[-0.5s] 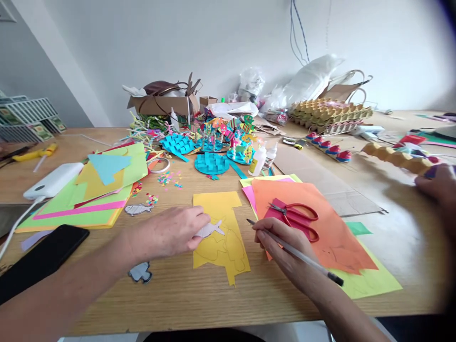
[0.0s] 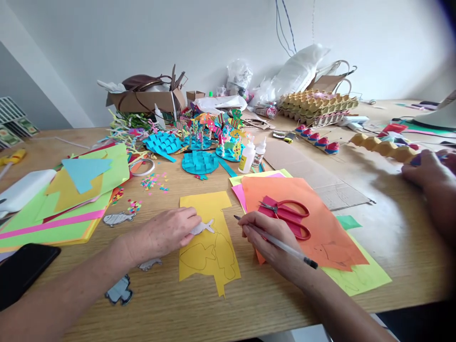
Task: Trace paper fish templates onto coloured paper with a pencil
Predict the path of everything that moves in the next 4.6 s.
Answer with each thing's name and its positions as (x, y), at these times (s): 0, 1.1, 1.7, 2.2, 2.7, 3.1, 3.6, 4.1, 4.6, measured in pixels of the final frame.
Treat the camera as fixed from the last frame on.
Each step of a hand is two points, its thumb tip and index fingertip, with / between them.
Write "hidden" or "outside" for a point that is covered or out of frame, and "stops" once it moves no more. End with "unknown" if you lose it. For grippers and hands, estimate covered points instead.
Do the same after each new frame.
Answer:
clear pen with black ends: (276, 241) (275, 241) (273, 241) (245, 232) (233, 234) stops
left hand: (193, 230)/(192, 232) (191, 232)/(197, 232) (191, 232)/(199, 233) (175, 235)/(198, 233) (180, 238)/(202, 234) (180, 240)/(202, 235) (176, 233)/(198, 235) (188, 229)/(200, 241) (186, 224)/(196, 235)
right hand: (245, 225)/(240, 230) (246, 226)/(240, 230) (246, 227)/(238, 230) (225, 226)/(216, 221) (216, 231)/(209, 224) stops

